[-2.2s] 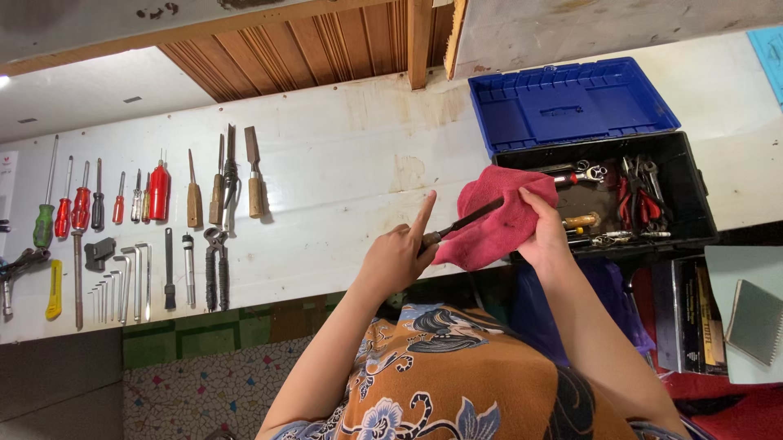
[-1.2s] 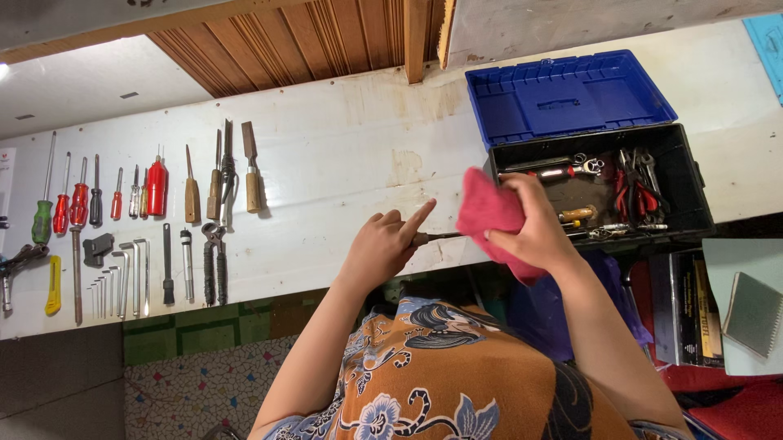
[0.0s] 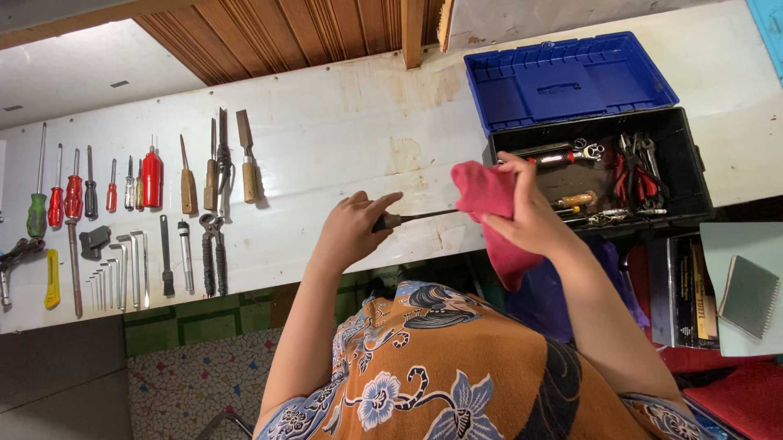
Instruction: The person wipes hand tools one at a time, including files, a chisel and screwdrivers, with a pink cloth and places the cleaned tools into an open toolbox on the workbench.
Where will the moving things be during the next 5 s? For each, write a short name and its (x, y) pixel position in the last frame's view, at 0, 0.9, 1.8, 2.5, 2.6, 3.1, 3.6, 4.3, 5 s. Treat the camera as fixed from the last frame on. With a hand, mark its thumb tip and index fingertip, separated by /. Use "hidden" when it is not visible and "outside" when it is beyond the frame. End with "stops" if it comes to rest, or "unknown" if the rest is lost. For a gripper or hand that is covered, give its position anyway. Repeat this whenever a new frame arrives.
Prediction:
pink cloth: (492, 214) (487, 213) (470, 238) (474, 203) (447, 215) (475, 190) (498, 187) (485, 186) (482, 200)
narrow chisel with black wrapped handle: (406, 219) (437, 201) (448, 208) (436, 196) (440, 200) (446, 206) (443, 204) (429, 212) (413, 221)
left hand: (391, 230)/(400, 192) (427, 223)/(426, 205) (439, 220)/(439, 203) (409, 190)/(435, 205) (396, 184)/(441, 199) (397, 190)/(442, 208) (430, 212)/(432, 206) (418, 232)/(417, 212) (407, 239)/(408, 227)
right hand: (478, 213)/(502, 159) (515, 177)/(502, 175) (487, 180)/(459, 189) (473, 212)/(489, 185) (432, 244)/(442, 216) (462, 188)/(473, 164) (484, 172)/(497, 151) (470, 176)/(479, 159) (435, 233)/(440, 196)

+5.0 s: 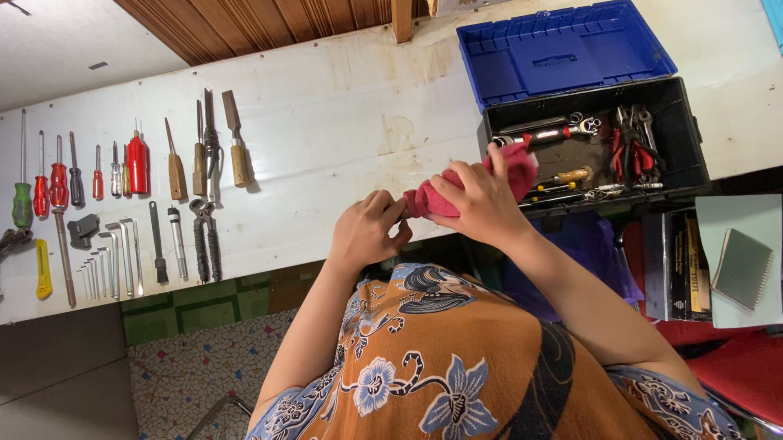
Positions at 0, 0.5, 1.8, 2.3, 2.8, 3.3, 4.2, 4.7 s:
pink cloth: (477, 183) (474, 229) (444, 221) (426, 221) (446, 226) (420, 222) (484, 168) (467, 179)
narrow chisel with black wrapped handle: (407, 207) (412, 209) (409, 167) (390, 164) (385, 165) (378, 161) (442, 193) (444, 203)
left hand: (402, 225)/(402, 213) (404, 228)/(414, 204) (416, 185)/(418, 178) (392, 176)/(409, 167) (390, 175)/(402, 168) (379, 174)/(393, 155) (442, 208)/(443, 199) (445, 220)/(445, 200)
right hand: (430, 218)/(434, 180) (442, 223)/(453, 192) (430, 201)/(444, 181) (423, 237)/(423, 195) (446, 201)/(448, 183) (430, 243)/(412, 206) (482, 145)/(500, 125) (459, 181)/(469, 158)

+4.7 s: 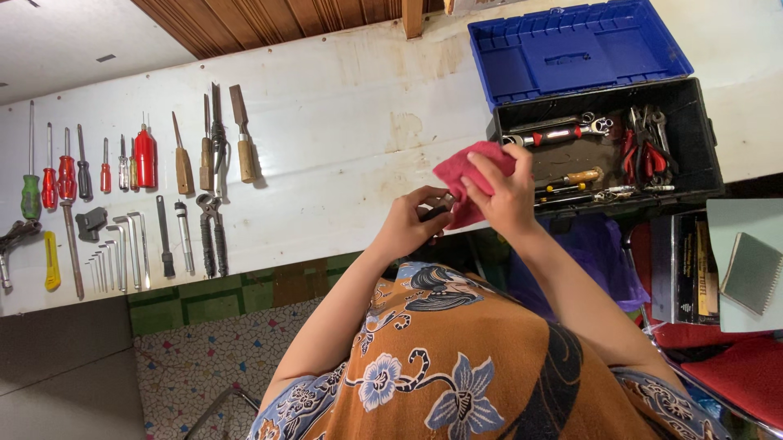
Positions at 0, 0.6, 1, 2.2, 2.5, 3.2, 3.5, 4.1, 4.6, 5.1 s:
pink cloth: (471, 177) (487, 205) (483, 205) (490, 204) (511, 178) (470, 181) (509, 148) (442, 189) (449, 197) (477, 194)
narrow chisel with black wrapped handle: (448, 200) (467, 197) (453, 200) (463, 198) (465, 202) (445, 187) (447, 191) (438, 180) (441, 182) (450, 222)
left hand: (449, 218)/(449, 198) (457, 214)/(462, 197) (454, 212)/(460, 194) (467, 206)/(459, 189) (468, 209)/(462, 200) (428, 174)/(443, 183) (429, 194)/(437, 197) (403, 166)/(438, 174) (431, 196)/(442, 181) (449, 205)/(464, 211)
right hand: (463, 179)/(473, 155) (533, 173)/(483, 164) (485, 173)/(479, 169) (490, 169)/(484, 164) (523, 146)/(517, 137) (462, 200)/(470, 163) (497, 157)/(498, 129) (434, 223)/(429, 201) (450, 225)/(448, 200) (476, 214)/(475, 187)

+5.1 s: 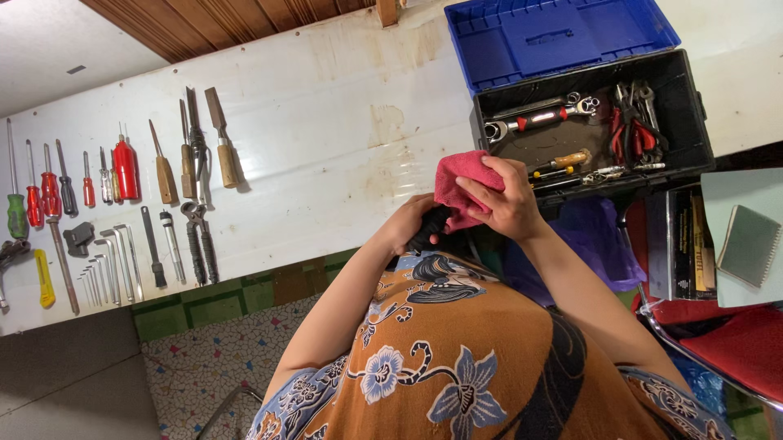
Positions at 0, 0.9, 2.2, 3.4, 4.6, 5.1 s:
pink cloth: (465, 186) (571, 214) (634, 190) (627, 204) (463, 183) (403, 199)
narrow chisel with black wrapped handle: (440, 215) (517, 143) (568, 121) (534, 146) (548, 131) (548, 131)
left hand: (438, 198)/(454, 203) (528, 156)/(514, 152) (570, 130)/(566, 117) (531, 157)/(529, 149) (452, 200)/(449, 183) (384, 197)/(374, 185)
right hand: (465, 206)/(461, 179) (561, 197)/(575, 173) (709, 134)/(672, 140) (684, 155)/(653, 159) (482, 156)/(474, 135) (412, 171)/(417, 130)

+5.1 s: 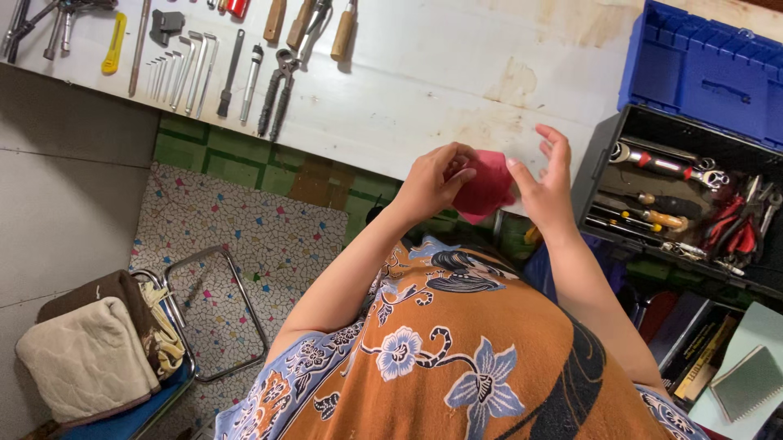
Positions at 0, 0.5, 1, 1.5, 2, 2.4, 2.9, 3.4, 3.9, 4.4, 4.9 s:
pink cloth: (485, 186) (425, 156) (419, 167) (461, 170) (480, 166) (487, 159) (518, 153) (538, 151) (613, 142) (589, 134) (621, 175)
wide chisel with wooden handle: (350, 12) (350, 12) (350, 12) (386, 36) (414, 62) (483, 108) (531, 156) (535, 161) (529, 171) (541, 167) (525, 154)
left hand: (471, 174)/(470, 157) (420, 119)/(415, 106) (382, 104)/(380, 83) (394, 67)/(385, 71) (419, 102)/(420, 102) (434, 123)/(480, 142) (463, 173)/(494, 194) (470, 165)/(491, 193) (483, 175)/(470, 188) (485, 196)/(478, 170) (477, 179)/(476, 155)
right hand: (508, 165)/(537, 129) (431, 179)/(432, 155) (435, 187)/(444, 142) (482, 184)/(488, 171) (509, 168)/(508, 147) (471, 181)/(497, 137) (501, 150)/(519, 136) (511, 161)/(531, 138) (617, 114)/(643, 104) (534, 159)/(554, 129) (650, 131)/(668, 126)

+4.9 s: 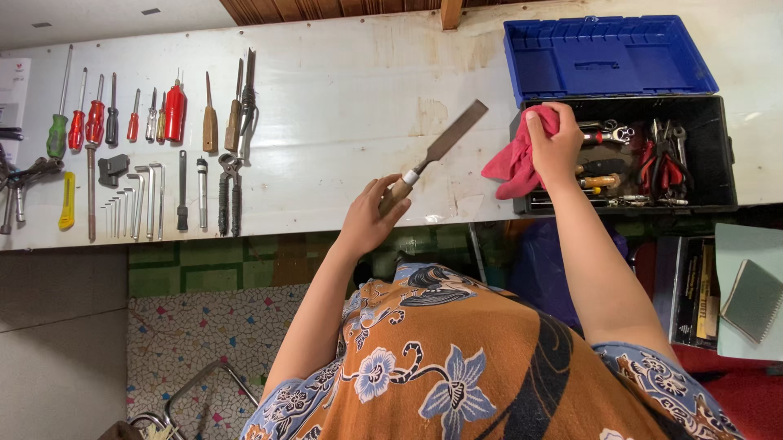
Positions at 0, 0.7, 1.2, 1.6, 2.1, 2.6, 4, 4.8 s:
pink cloth: (524, 153) (477, 136) (483, 137) (529, 122) (471, 123) (535, 115) (498, 150) (518, 154)
wide chisel with wooden handle: (423, 165) (444, 174) (443, 178) (437, 184) (441, 172) (435, 171) (435, 189) (438, 196)
left hand: (406, 199)/(398, 179) (432, 202)/(426, 195) (428, 204)/(421, 197) (418, 205)/(411, 199) (425, 195)/(424, 188) (418, 194)/(419, 188) (417, 210)/(411, 208) (420, 213)/(412, 211)
right hand: (527, 111)/(539, 103) (457, 140)/(476, 126) (453, 152)/(468, 137) (515, 104)/(541, 94) (439, 159)/(467, 111) (528, 91)/(576, 64) (478, 136)/(499, 114) (504, 127)/(525, 109)

